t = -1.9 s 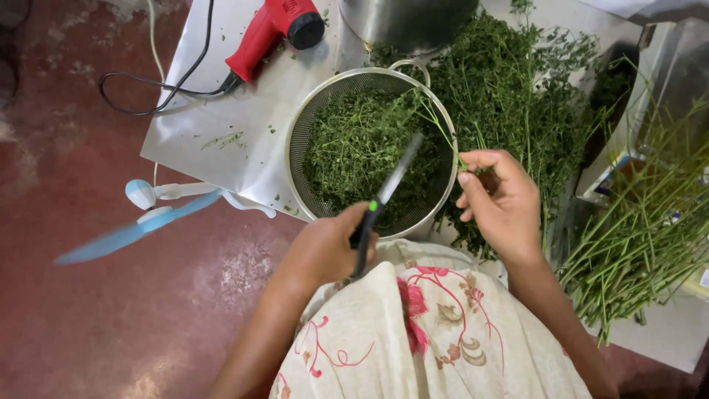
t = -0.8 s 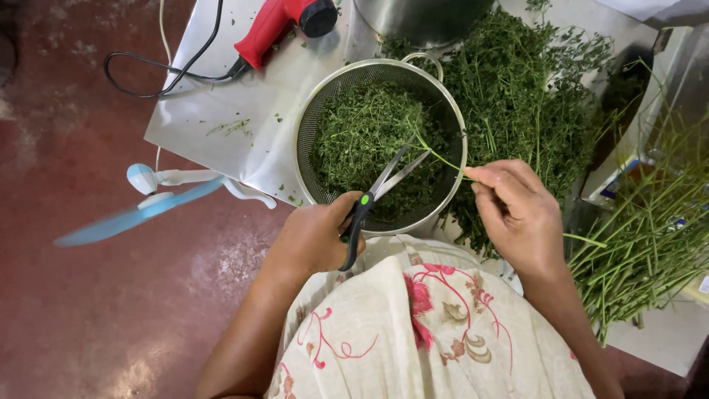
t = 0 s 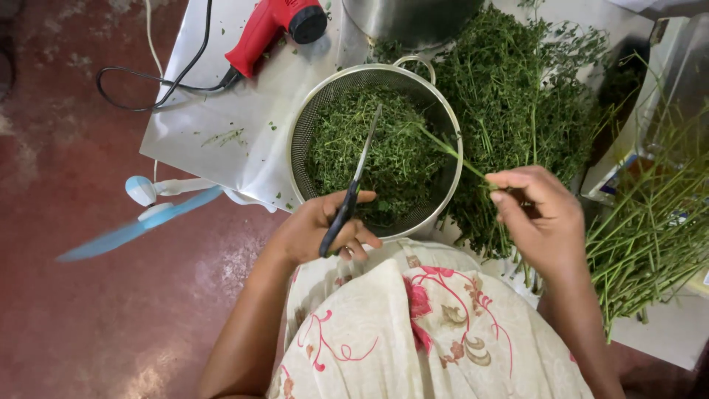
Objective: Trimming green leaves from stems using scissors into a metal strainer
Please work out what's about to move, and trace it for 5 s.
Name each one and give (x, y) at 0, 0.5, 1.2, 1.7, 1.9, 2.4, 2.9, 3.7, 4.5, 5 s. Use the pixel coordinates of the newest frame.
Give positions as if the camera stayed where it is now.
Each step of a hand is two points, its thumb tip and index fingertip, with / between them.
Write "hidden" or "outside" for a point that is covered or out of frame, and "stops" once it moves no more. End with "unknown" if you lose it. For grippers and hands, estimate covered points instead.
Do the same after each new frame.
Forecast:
black and green scissors: (353, 188) (381, 192) (359, 189) (369, 193) (380, 200) (336, 204) (353, 209) (351, 222) (493, 230) (517, 182)
short leafy green stem: (455, 154) (437, 173) outside hidden hidden hidden hidden hidden hidden hidden
long leafy green stem: hidden hidden hidden hidden hidden (595, 148) (555, 149) (627, 125) hidden hidden
left hand: (359, 229)/(375, 198) (377, 230)/(398, 199) (370, 226)/(383, 200) (369, 242)/(404, 202) (375, 246)/(411, 224) (320, 220)/(363, 213) (350, 247)/(387, 223) (337, 266)/(393, 243) (483, 274)/(497, 262) (557, 175)/(556, 177)
right hand: (495, 193)/(490, 178) (479, 208)/(472, 196) outside (555, 198)/(554, 192) (545, 191)/(547, 194) (595, 184)/(589, 189) (550, 188)/(547, 186) (624, 182)/(616, 159) unknown

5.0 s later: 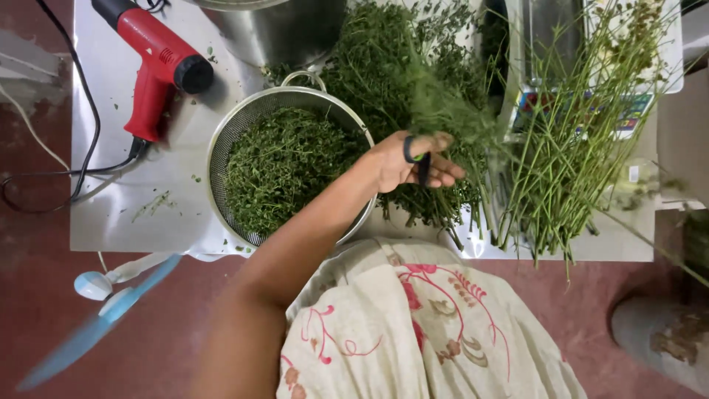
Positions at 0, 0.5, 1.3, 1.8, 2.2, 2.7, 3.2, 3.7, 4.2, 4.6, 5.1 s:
black and green scissors: (421, 158) (354, 201) (301, 211) (280, 242) (284, 235) (294, 223) (317, 202) (295, 221) (292, 230) (278, 235) (298, 204)
long leafy green stem: hidden (478, 113) (328, 172) (339, 143) (312, 146) (326, 121) (280, 148) (329, 174) (275, 134) (266, 139) (301, 177)
left hand: (448, 142)/(454, 143) (359, 235)/(378, 221) (310, 251)/(348, 228) (288, 282)/(319, 254) (286, 285)/(336, 248) (304, 267)/(337, 235) (329, 241)/(358, 217) (314, 253)/(332, 226) (316, 267)/(329, 228) (301, 277)/(319, 221) (318, 247)/(331, 199)

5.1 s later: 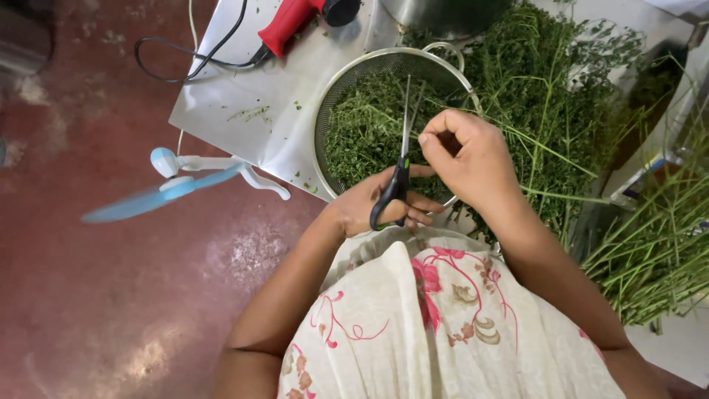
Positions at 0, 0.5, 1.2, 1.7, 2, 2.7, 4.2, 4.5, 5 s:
black and green scissors: (404, 164) (368, 186) (392, 169) (406, 174) (434, 184) (427, 192) (417, 168) (417, 167) (410, 176)
long leafy green stem: (427, 139) (585, 127) (692, 169) hidden hidden hidden hidden hidden hidden
forked leafy green stem: (513, 131) (513, 131) (513, 131) (503, 134) (558, 109) (511, 100) (449, 138) (468, 126) (487, 125)
left hand: (409, 212)/(433, 173) (390, 215)/(394, 193) (414, 210)/(417, 178) (431, 216)/(431, 183) (438, 240)/(482, 195) (426, 251)/(464, 196) (407, 215)/(452, 197) (417, 207)/(440, 198) (407, 210)/(448, 200)
right hand: (425, 137)/(426, 140) (581, 152)/(575, 158) (669, 133)/(662, 151) (531, 146)/(538, 145) (583, 134)/(584, 134) (517, 148)/(515, 140) (488, 163)/(485, 161) (506, 160)/(506, 156) (520, 158)/(517, 159)

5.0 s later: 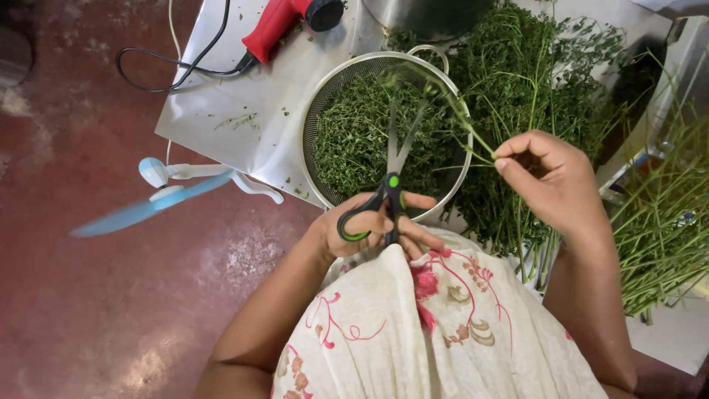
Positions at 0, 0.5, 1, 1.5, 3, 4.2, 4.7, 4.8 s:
black and green scissors: (393, 182) (394, 157) (390, 168) (372, 173) (487, 213) (431, 129) (468, 124) (468, 122)
heap of trimmed green leaves: (377, 137) (377, 137) (377, 137) (377, 137) (377, 137) (375, 131) (389, 122) (392, 125)
forked leafy green stem: (469, 127) (460, 146) (452, 163) (485, 159) hidden hidden hidden hidden
left hand: (392, 216)/(431, 204) (402, 194)/(428, 188) (394, 216)/(433, 188) (396, 209)/(401, 194) (467, 258)/(479, 206) (361, 181)/(372, 144) (363, 150)/(365, 101) (363, 157)/(371, 115)
right hand: (501, 160)/(497, 161) (495, 177)/(490, 177) (498, 194)/(489, 194) (514, 177)/(505, 171) (462, 223)/(464, 176) (420, 152)/(429, 112) (452, 144)/(467, 113) (458, 137)/(470, 111)

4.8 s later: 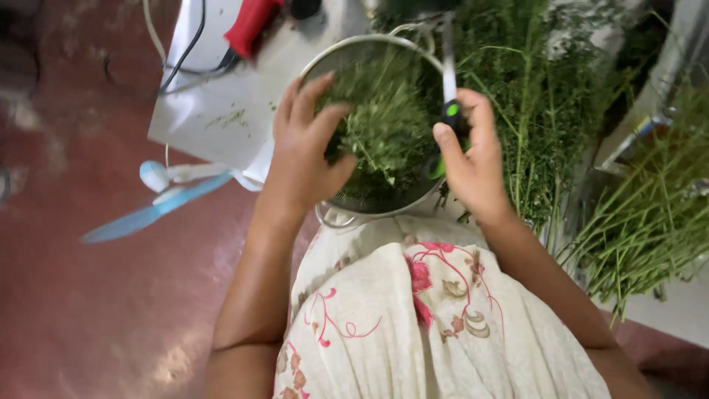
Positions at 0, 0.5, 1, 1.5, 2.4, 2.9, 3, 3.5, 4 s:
black and green scissors: (451, 111) (427, 145) (413, 145) (324, 105) (410, 180) (398, 197) (394, 199) (384, 206) (375, 201)
heap of trimmed green leaves: (380, 116) (361, 126) stops
thick branching leafy stem: (523, 83) (523, 83) (523, 83) (526, 96) (604, 98) (521, 62) (487, 76) (438, 66) (431, 74)
left hand: (344, 154)/(348, 111) (392, 178)/(406, 167) (425, 213)/(429, 163) (355, 147)/(339, 112) (409, 229)/(426, 179) (390, 233)/(409, 208) (381, 237)/(403, 212) (370, 257)/(392, 225) (366, 245)/(384, 224)
right hand: (441, 127)/(452, 99) (434, 155)/(434, 120) (529, 137)/(533, 128) (521, 141)/(527, 132) (586, 123)/(596, 105) (533, 46)/(537, 35) (491, 59)/(512, 36) (439, 75)/(454, 54) (433, 77)/(449, 64)

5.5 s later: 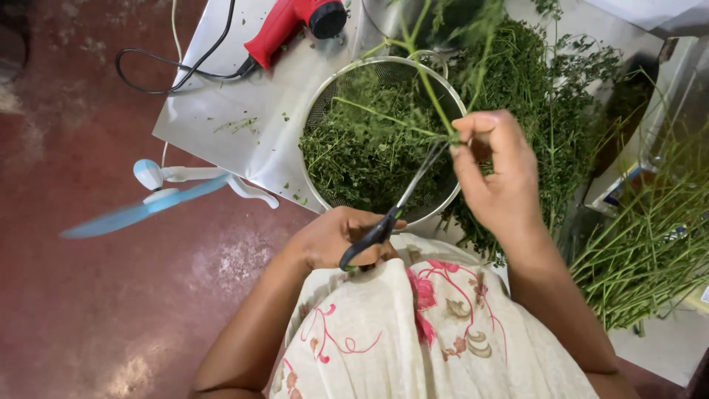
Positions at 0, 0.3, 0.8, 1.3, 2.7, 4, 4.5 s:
black and green scissors: (395, 212) (364, 190) (401, 189) (388, 183) (412, 186) (385, 206) (379, 172)
thick branching leafy stem: (438, 105) (448, 103) (417, 119) (430, 114) (435, 123) (451, 122) (441, 143)
left hand: (385, 252)/(401, 229) (362, 229)/(380, 211) (398, 232)/(413, 213) (381, 221)/(395, 210) (402, 222)/(416, 216) (375, 253)/(401, 213) (377, 215)/(409, 191)
right hand: (461, 144)/(460, 125) (478, 139)/(477, 122) (459, 158)/(453, 147) (473, 158)/(466, 148) (473, 173)/(457, 162) (485, 179)/(479, 164) (484, 187)/(480, 175)

